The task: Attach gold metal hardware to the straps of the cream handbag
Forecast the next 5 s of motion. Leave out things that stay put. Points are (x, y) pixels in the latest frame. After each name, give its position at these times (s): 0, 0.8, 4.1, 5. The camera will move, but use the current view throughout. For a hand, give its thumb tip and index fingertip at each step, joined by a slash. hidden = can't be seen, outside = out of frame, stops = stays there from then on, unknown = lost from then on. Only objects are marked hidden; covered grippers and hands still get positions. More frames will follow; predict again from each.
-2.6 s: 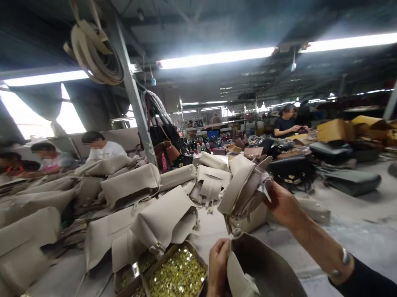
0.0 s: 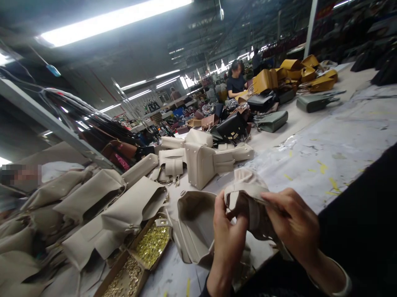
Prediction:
cream handbag: (195, 226) (195, 226) (209, 264) (210, 261)
beige zippered lining pouch: (251, 206) (248, 214) (192, 234) (203, 219)
left hand: (242, 213)/(232, 192) (228, 205)/(226, 207) (155, 220)/(165, 226) (174, 211)/(175, 204)
right hand: (269, 203)/(263, 199) (270, 203)/(258, 194) (203, 232)/(200, 232) (211, 255)/(214, 257)

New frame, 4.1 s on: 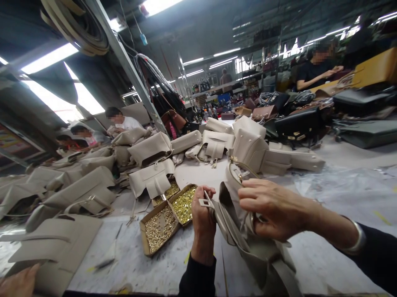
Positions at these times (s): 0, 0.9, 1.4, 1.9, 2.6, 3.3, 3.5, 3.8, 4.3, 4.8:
cream handbag: (256, 254) (252, 251) (254, 244) (254, 244) (252, 236) (243, 228) (241, 226) (238, 215) (243, 222) (241, 223)
beige zippered lining pouch: (246, 218) (245, 208) hidden hidden (263, 246) hidden hidden hidden hidden hidden
left hand: (205, 187)/(211, 196) (222, 187)/(221, 181) (230, 181)/(229, 194) (232, 188)/(233, 189) (228, 187)/(230, 187) (227, 190)/(228, 190) (228, 195)/(229, 193) (224, 196)/(227, 192) (218, 194)/(222, 193) (224, 198)/(225, 197)
right hand: (259, 222)/(257, 220) (247, 244)/(251, 247) unknown

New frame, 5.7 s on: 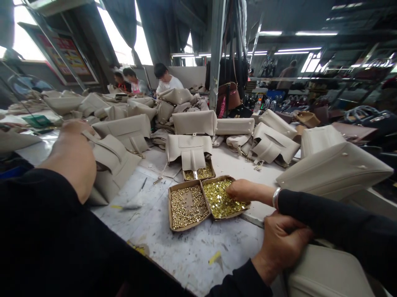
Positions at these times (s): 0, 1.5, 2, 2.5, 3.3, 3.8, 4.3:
cream handbag: (329, 274) outside outside outside outside outside outside
small gold rivet: hidden (317, 224) (315, 222) (310, 220) (309, 220) (310, 221) (314, 223)
left hand: (320, 234)/(317, 230) (309, 225)/(312, 231) (312, 226)/(319, 231) (309, 225)/(314, 232) (307, 225)/(316, 231) (309, 226)/(317, 231) (311, 228)/(319, 235)
right hand: (236, 197)/(233, 198) (329, 223)/(324, 228) (326, 225)/(318, 226) (319, 220)/(310, 222) (317, 222)/(311, 222) (318, 222)/(312, 223) (320, 226)/(317, 227)

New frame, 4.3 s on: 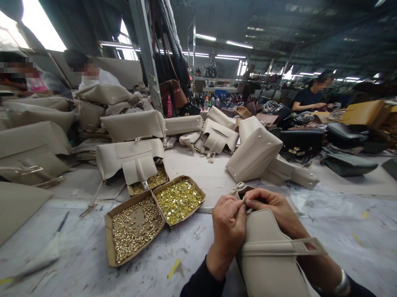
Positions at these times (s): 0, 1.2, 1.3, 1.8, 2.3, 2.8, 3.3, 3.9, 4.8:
cream handbag: (268, 254) (272, 256) (274, 254) (285, 258) (272, 266) (285, 271) (287, 263) stops
beige zippered lining pouch: hidden hidden hidden (292, 247) (279, 252) (283, 252) (276, 249) (275, 244) (275, 235)
left hand: (244, 205)/(249, 208) (248, 209)/(254, 210) (250, 210)/(256, 208) (242, 211)/(255, 221) unknown
right hand: (247, 202)/(248, 202) (250, 203)/(250, 205) (253, 203)/(252, 205) (268, 194)/(265, 198) (267, 200)/(265, 202) (267, 200)/(265, 203) (270, 209)/(269, 208) (274, 208)/(274, 205) (278, 207)/(279, 205)

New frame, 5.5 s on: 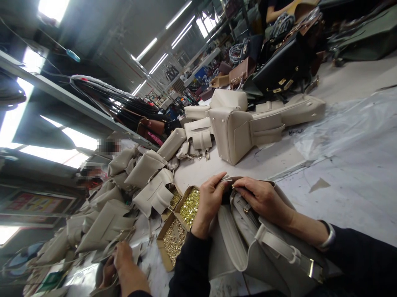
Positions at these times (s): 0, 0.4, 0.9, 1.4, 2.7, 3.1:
cream handbag: (264, 241) (260, 235) (255, 234) stops
left hand: (226, 182)/(227, 174) (231, 179)/(229, 175) (229, 179)/(228, 178) (231, 180)/(231, 177) stops

